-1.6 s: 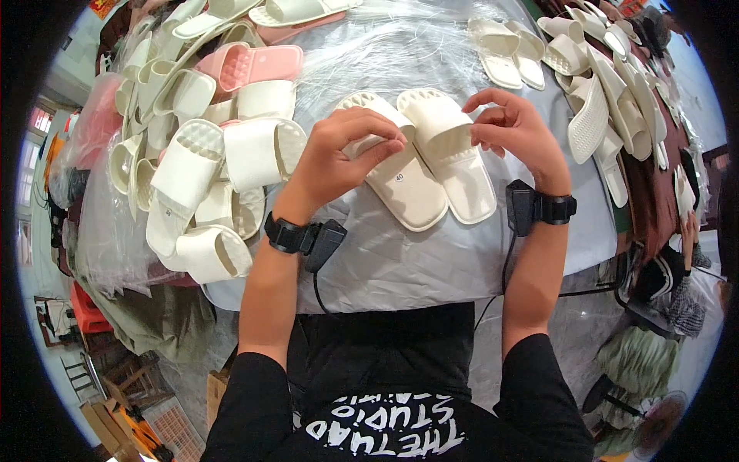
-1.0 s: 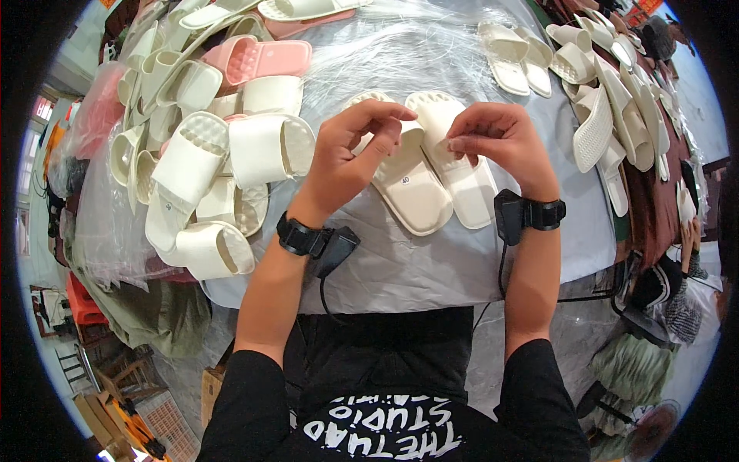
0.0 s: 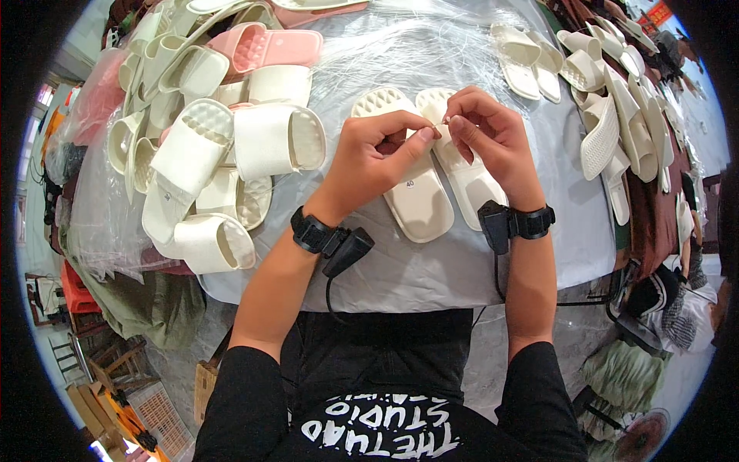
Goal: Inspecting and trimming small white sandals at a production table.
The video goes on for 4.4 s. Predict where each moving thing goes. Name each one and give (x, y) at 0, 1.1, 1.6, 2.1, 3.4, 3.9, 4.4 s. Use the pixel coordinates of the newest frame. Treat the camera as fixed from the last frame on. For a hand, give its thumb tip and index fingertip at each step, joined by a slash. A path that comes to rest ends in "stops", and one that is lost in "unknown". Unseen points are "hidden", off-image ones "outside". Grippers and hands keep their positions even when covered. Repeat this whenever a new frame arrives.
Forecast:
white quilted slide sandal: (599, 135) (599, 135) (599, 135) (599, 135) (599, 135) (599, 135) (599, 118)
left hand: (428, 133)/(435, 130) (427, 136)/(434, 134) (427, 137)/(434, 134) (426, 138)/(433, 135) (429, 155)/(429, 153) (422, 145)/(426, 127) (421, 157)/(429, 111)
right hand: (450, 121)/(447, 121) (448, 124)/(448, 127) (448, 129)/(446, 128) (448, 129)/(447, 127) (439, 150)/(440, 147) (512, 90)/(514, 83) (573, 127)/(600, 137)

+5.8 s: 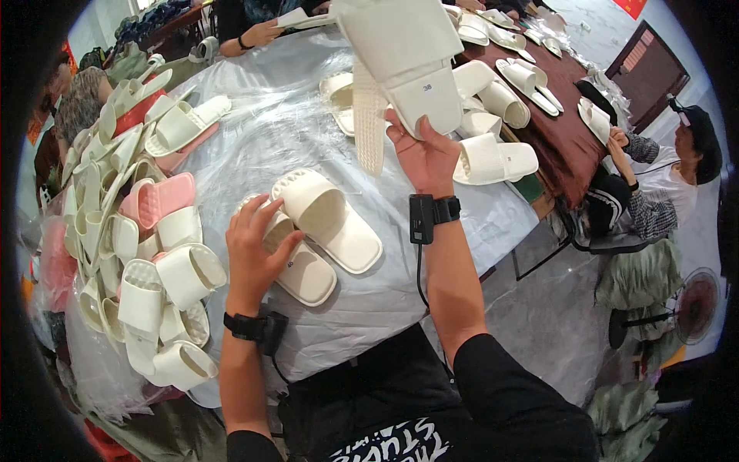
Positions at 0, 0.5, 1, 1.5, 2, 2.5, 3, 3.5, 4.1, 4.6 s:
pair of white sandals, size 40: (309, 233) (316, 236) (169, 199) (74, 204) (85, 208) (63, 257) (63, 257) (63, 257) (63, 257) hidden
white quilted slide sandal: (404, 55) (400, 53) (413, 49) (435, 52) (411, 52) (412, 53) (410, 52) (416, 51) (404, 55) (389, 58)
pair of white slide sandals: (159, 330) (159, 330) (159, 330) (159, 330) (159, 330) (159, 330) (164, 330) (166, 332) (148, 313) (82, 239)
left hand: (296, 236)/(280, 201) (308, 220)/(287, 189) (154, 176)/(124, 149) (56, 210)/(62, 225) (79, 225)/(68, 232) (126, 333)/(109, 309) (180, 383)/(179, 325) (180, 382)/(172, 326) (135, 333)/(127, 310) (64, 273)/(58, 243)
right hand: (424, 117)/(415, 89) (423, 128)/(413, 95) (426, 120)/(422, 94) (434, 120)/(432, 91) (422, 120)/(422, 89) (421, 119)/(421, 88) (420, 120)/(418, 88) (421, 119)/(419, 89) (417, 119)/(416, 90) (410, 120)/(407, 93)

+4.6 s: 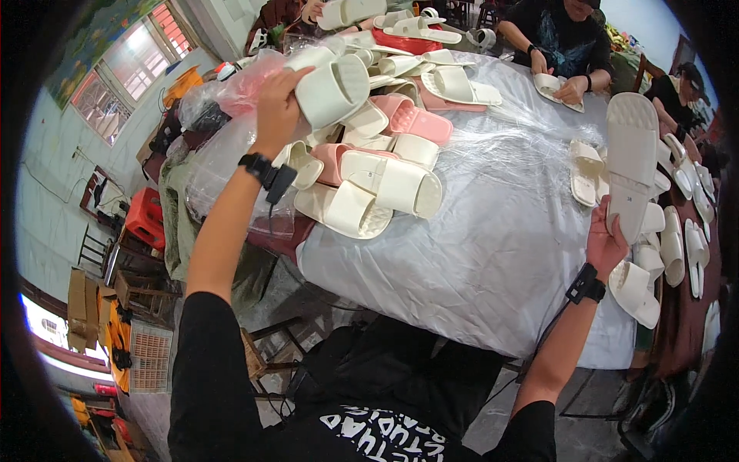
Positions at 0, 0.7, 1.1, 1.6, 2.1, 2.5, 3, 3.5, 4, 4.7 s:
white quilted slide sandal: (630, 162) (636, 165) (631, 164) (629, 162) (638, 160) (545, 168) (477, 250) (480, 273) (490, 280) (520, 229)
white quilted slide sandal: hidden hidden hidden hidden hidden hidden (494, 163) (505, 181) (529, 192) (576, 187)
pair of white slide sandals: (328, 88) (327, 106) (324, 112) (318, 120) stops
left hand: (292, 92)/(308, 70) (311, 128)/(319, 101) (310, 143)/(308, 115) (298, 172)/(290, 150) (461, 204)/(469, 169) (532, 213)/(536, 178) (496, 188)/(496, 163) (509, 216)/(515, 192) (516, 234)/(526, 221) (501, 192)/(508, 173)
right hand: (616, 218)/(625, 196) (620, 221)/(630, 199) (616, 218)/(623, 197) (616, 218)/(623, 195) (627, 232)/(628, 202) (611, 232)/(596, 194) (547, 261)/(529, 214) (529, 218)/(533, 198) (556, 211)/(549, 203) (605, 210)/(597, 186)

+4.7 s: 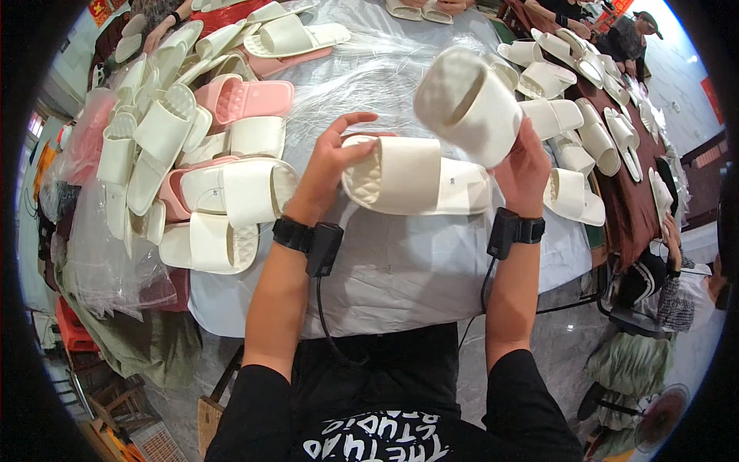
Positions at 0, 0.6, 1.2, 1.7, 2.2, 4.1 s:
white quilted slide sandal: (416, 180) (395, 258) stops
white quilted slide sandal: (470, 106) (423, 152) (437, 217) stops
thin clear plastic tie: hidden hidden hidden (459, 136) (522, 129) (558, 129)
left hand: (376, 145)/(377, 117) (382, 147)/(388, 136) (389, 175)/(387, 164) (376, 151)/(369, 123) (377, 150)/(366, 120) (369, 141)/(351, 111)
right hand: (522, 128)/(501, 101) (456, 155)/(453, 172) (465, 137)/(462, 132) (461, 131)/(457, 137) (539, 124)/(533, 125) (594, 148)/(592, 136)

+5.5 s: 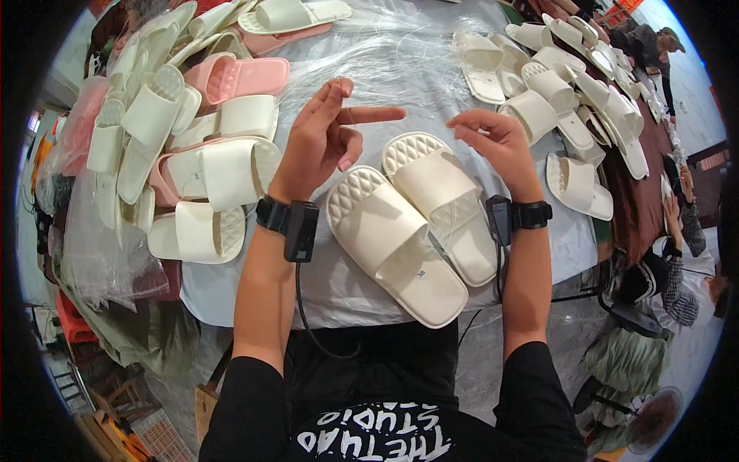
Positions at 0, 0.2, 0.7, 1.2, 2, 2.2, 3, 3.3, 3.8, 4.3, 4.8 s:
thin clear plastic tie: (427, 122) (423, 128) (425, 138) (417, 143) (419, 146) (413, 145) (415, 145) (416, 143) (419, 143) (416, 147) (414, 147)
left hand: (335, 83)/(349, 93) (342, 83)/(352, 93) (370, 111)/(375, 122) (392, 148)/(394, 140) (391, 161)/(391, 156) stops
right hand: (458, 128)/(451, 123) (456, 139)/(449, 133) (453, 135)/(447, 130) (444, 139)/(438, 131) (447, 124)/(440, 134) (441, 134)/(428, 129) (443, 131)/(433, 126) (446, 129)/(438, 124) (453, 124)/(444, 121) (443, 132)/(438, 128) (441, 139)/(435, 139)

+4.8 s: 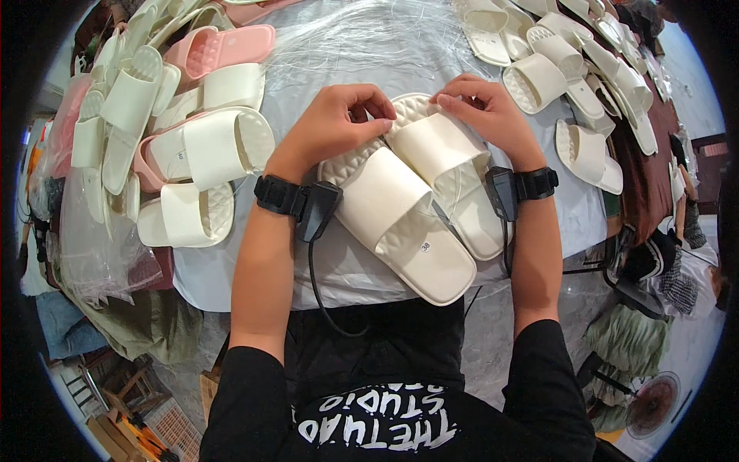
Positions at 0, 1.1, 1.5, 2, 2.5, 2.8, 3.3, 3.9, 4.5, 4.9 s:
thin clear plastic tie: (413, 110) (426, 113) (423, 105) (423, 109) (450, 153) (464, 180) (456, 192) (409, 224) (400, 232) (416, 219)
left hand: (387, 128)/(389, 118) (388, 102)/(384, 56) (371, 72)/(387, 57) (369, 82)/(390, 72) (377, 92)/(397, 89) (383, 94)/(400, 87) (372, 102)/(396, 87) (382, 133)/(393, 116) (381, 137)/(392, 119) (387, 131)/(395, 114)
right hand: (443, 101)/(437, 102) (436, 102)/(436, 112) (429, 103)/(435, 117) (428, 104)/(430, 114) (527, 132)/(526, 129) (488, 170)/(494, 166) (505, 189)/(504, 187) (401, 258)/(411, 233) (404, 246)/(405, 240) (424, 233)/(422, 224)

